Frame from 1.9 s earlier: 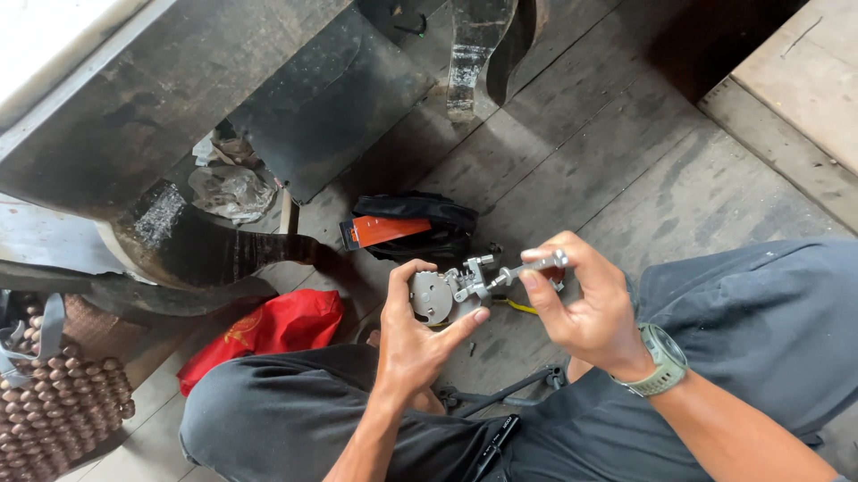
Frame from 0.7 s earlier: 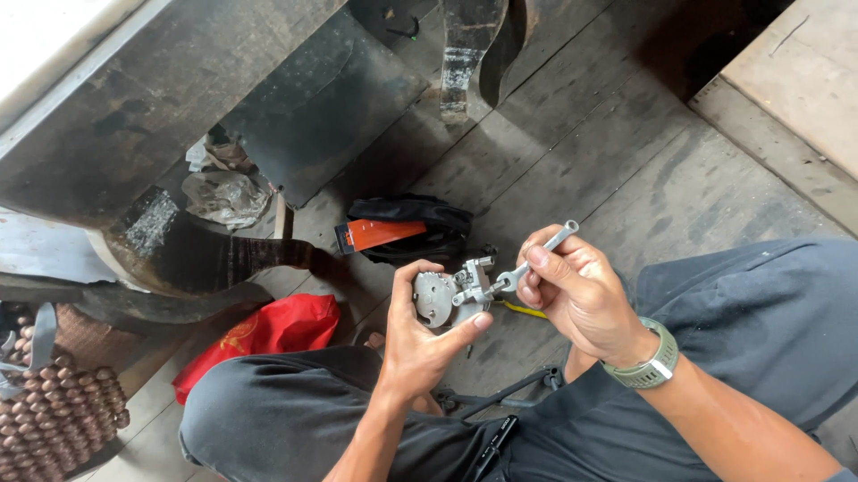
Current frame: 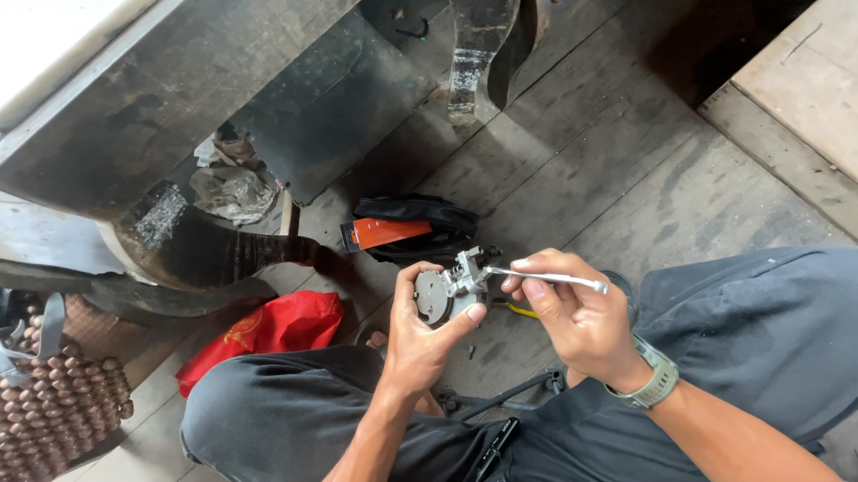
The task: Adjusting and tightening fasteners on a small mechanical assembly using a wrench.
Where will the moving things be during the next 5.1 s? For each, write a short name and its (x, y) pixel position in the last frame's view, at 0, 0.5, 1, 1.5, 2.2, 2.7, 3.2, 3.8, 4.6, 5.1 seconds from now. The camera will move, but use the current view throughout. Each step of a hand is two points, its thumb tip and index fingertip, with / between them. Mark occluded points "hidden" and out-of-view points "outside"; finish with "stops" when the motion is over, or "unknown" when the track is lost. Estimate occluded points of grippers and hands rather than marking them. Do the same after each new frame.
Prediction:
silver combination wrench: (546, 277) (536, 288) (541, 254) (544, 255) (551, 272) (537, 286) (547, 254) (547, 258) (546, 292) (530, 292)
left hand: (476, 315)/(441, 270) (487, 321)/(439, 271) (490, 328)/(440, 275) (488, 327)/(444, 272) (480, 318)/(435, 271) (488, 321)/(437, 272) (491, 330)/(445, 275) (501, 321)/(454, 273) (500, 308)/(449, 264) (493, 312)/(436, 261)
right hand: (528, 288)/(517, 271) (516, 288)/(513, 272) (521, 278)/(522, 244) (548, 259)/(537, 247) (543, 282)/(530, 266) (524, 293)/(518, 273) (535, 268)/(528, 264) (547, 259)/(533, 259) (522, 284)/(514, 269) (510, 283)/(501, 263)

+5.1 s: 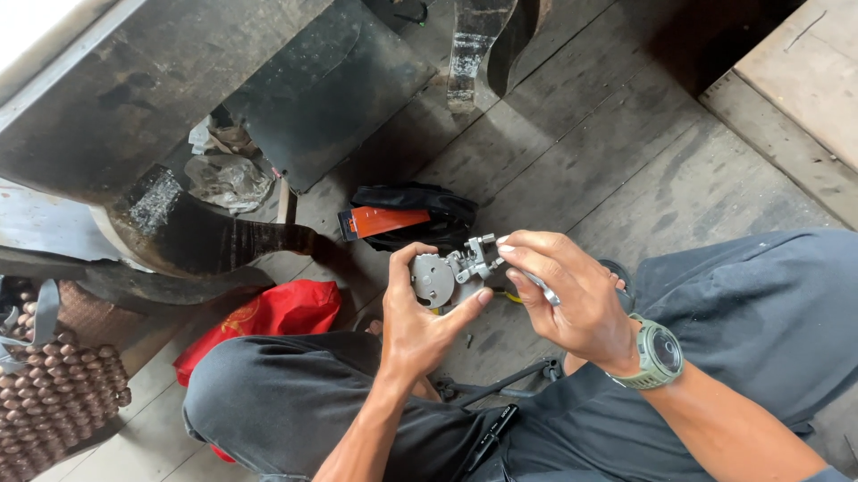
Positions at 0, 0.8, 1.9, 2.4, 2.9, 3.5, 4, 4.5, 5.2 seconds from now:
gray metal mechanical assembly with round gear: (449, 273) (467, 280) (463, 269) (460, 273) (464, 277) (460, 279) (451, 273) stops
silver combination wrench: (530, 277) (546, 232) (550, 239) (534, 267) (541, 240) (538, 236) (538, 238) (544, 264) (544, 270)
left hand: (491, 298)/(434, 248) (504, 312)/(455, 258) (487, 285)/(463, 257) (502, 290)/(454, 255) (503, 303)/(449, 254) (500, 305)/(445, 256) (496, 295)/(443, 253) (492, 291)/(435, 252) (492, 296)/(429, 251)
right hand: (509, 269)/(500, 248) (531, 242)/(532, 216) (549, 237)/(526, 235) (518, 263)/(505, 246) (523, 242)/(513, 229) (545, 218)/(533, 217) (543, 228)/(533, 234) (524, 260)/(535, 262) (516, 264)/(514, 258)

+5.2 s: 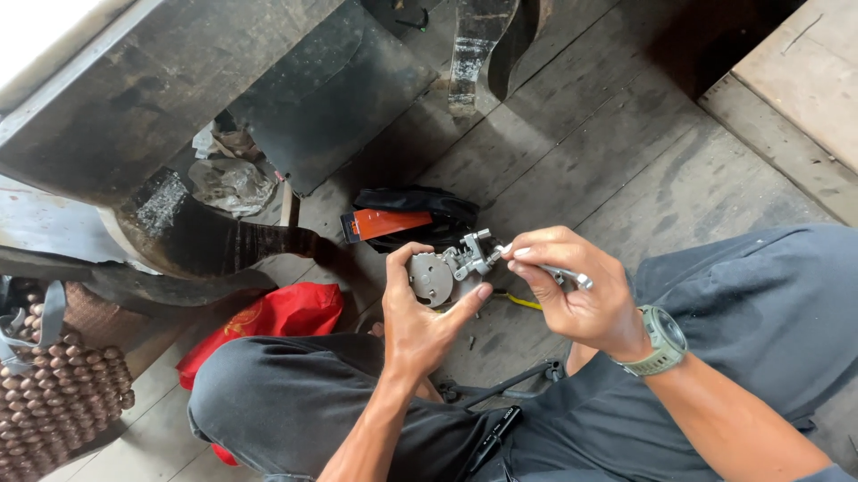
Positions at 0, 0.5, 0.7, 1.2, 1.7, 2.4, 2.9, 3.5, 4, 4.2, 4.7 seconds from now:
silver combination wrench: (544, 266) (543, 254) (546, 240) (578, 224) (543, 265) (525, 273) (547, 271) (536, 281) (523, 277) (536, 280) (536, 284)
right hand: (517, 261)/(514, 254) (528, 255)/(518, 237) (536, 246)/(528, 222) (571, 226)/(569, 221) (530, 261)/(525, 255) (513, 277)/(500, 264) (534, 276)/(512, 256) (521, 284)/(504, 261) (502, 271)/(497, 258) (512, 280)/(504, 261) (510, 283)/(501, 266)

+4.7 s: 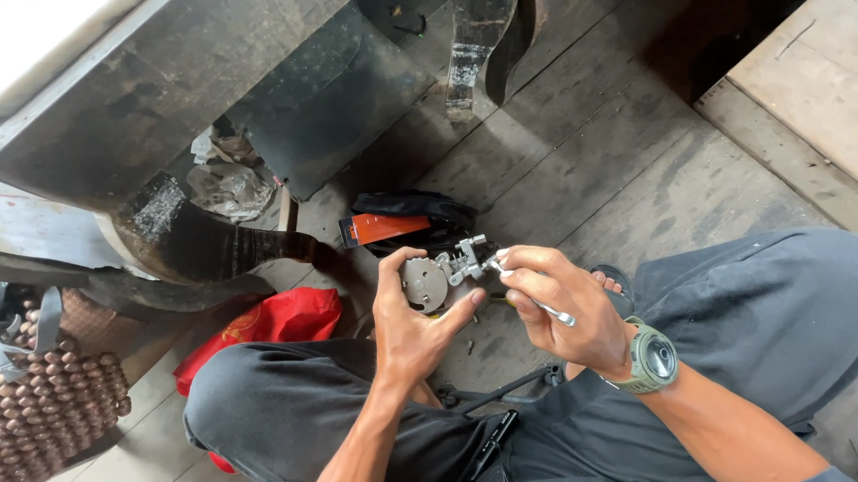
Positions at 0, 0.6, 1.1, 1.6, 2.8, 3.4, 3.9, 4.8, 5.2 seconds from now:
gray metal mechanical assembly with round gear: (441, 276) (442, 274) (442, 273) (444, 279) (459, 290) (454, 293) (447, 282) (440, 279) (437, 278)
silver combination wrench: (532, 293) (533, 292) (527, 292) (532, 269) (525, 243) (538, 235) (535, 283) (527, 303) (521, 306)
left hand: (485, 300)/(423, 253) (488, 295)/(427, 253) (485, 295)/(427, 254) (480, 299)/(424, 251) (488, 314)/(441, 260) (487, 311)/(437, 264) (483, 306)/(427, 254) stops
right hand: (506, 292)/(498, 275) (506, 285)/(495, 266) (501, 287)/(490, 267) (514, 270)/(502, 263) (519, 249)/(507, 268) (535, 227)/(521, 239) (508, 285)/(506, 273) (505, 298)/(502, 290) (506, 303)/(498, 290)

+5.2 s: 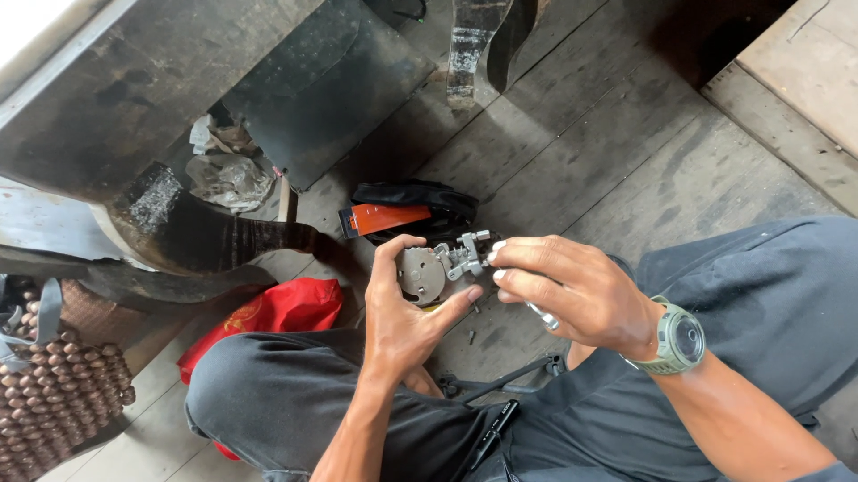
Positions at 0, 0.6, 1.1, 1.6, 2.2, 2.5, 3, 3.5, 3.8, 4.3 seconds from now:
gray metal mechanical assembly with round gear: (438, 268) (451, 277) (447, 280) (439, 272) (436, 270) (436, 269) (434, 267) (440, 273) (450, 279) (460, 285)
silver combination wrench: (523, 296) (535, 243) (534, 235) (537, 279) (526, 299) (527, 298) (521, 301) (534, 278) (533, 252) (526, 242)
left hand: (481, 297)/(422, 242) (486, 302)/(435, 248) (484, 305)/(431, 251) (480, 300)/(422, 244) (479, 299)/(420, 243) (479, 299)/(418, 242) (476, 298)/(418, 243) (483, 303)/(422, 245) (486, 306)/(435, 250) (489, 310)/(443, 253)
right hand: (508, 293)/(500, 279) (522, 256)/(512, 252) (530, 229)/(516, 245) (512, 284)/(508, 270) (502, 293)/(500, 282) (503, 294)/(499, 282) (503, 298)/(491, 281) (507, 280)/(503, 266) (511, 265)/(512, 252) (522, 240)/(511, 257)

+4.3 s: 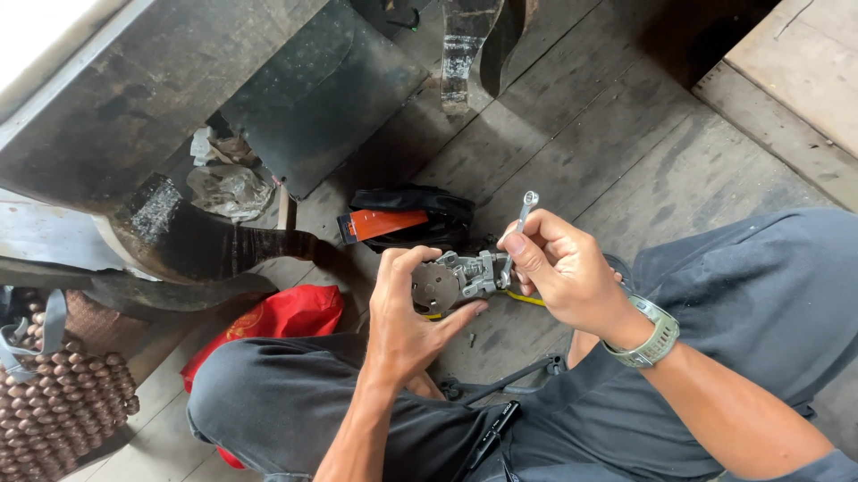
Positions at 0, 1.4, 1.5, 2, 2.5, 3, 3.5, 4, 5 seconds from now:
gray metal mechanical assembly with round gear: (454, 281) (437, 271) (435, 270) (432, 267) (432, 260) (438, 249) (447, 246) (452, 245) (465, 271)
silver combination wrench: (517, 237) (522, 279) (531, 278) (522, 276) (525, 270) (537, 264) (549, 264) (554, 259) (529, 220)
left hand: (483, 304)/(436, 250) (479, 301)/(419, 243) (477, 301)/(418, 244) (478, 298)/(416, 243) (478, 290)/(414, 237) (486, 276)/(420, 227) (493, 270)/(434, 225) (503, 271)/(442, 225) (495, 289)/(444, 236)
right hand: (513, 234)/(503, 251) (504, 281)/(497, 266) (514, 280)/(501, 263) (508, 281)/(496, 262) (508, 273)/(499, 254) (515, 264)/(508, 245) (529, 263)/(522, 245) (532, 256)/(524, 234) (515, 218)/(515, 241)

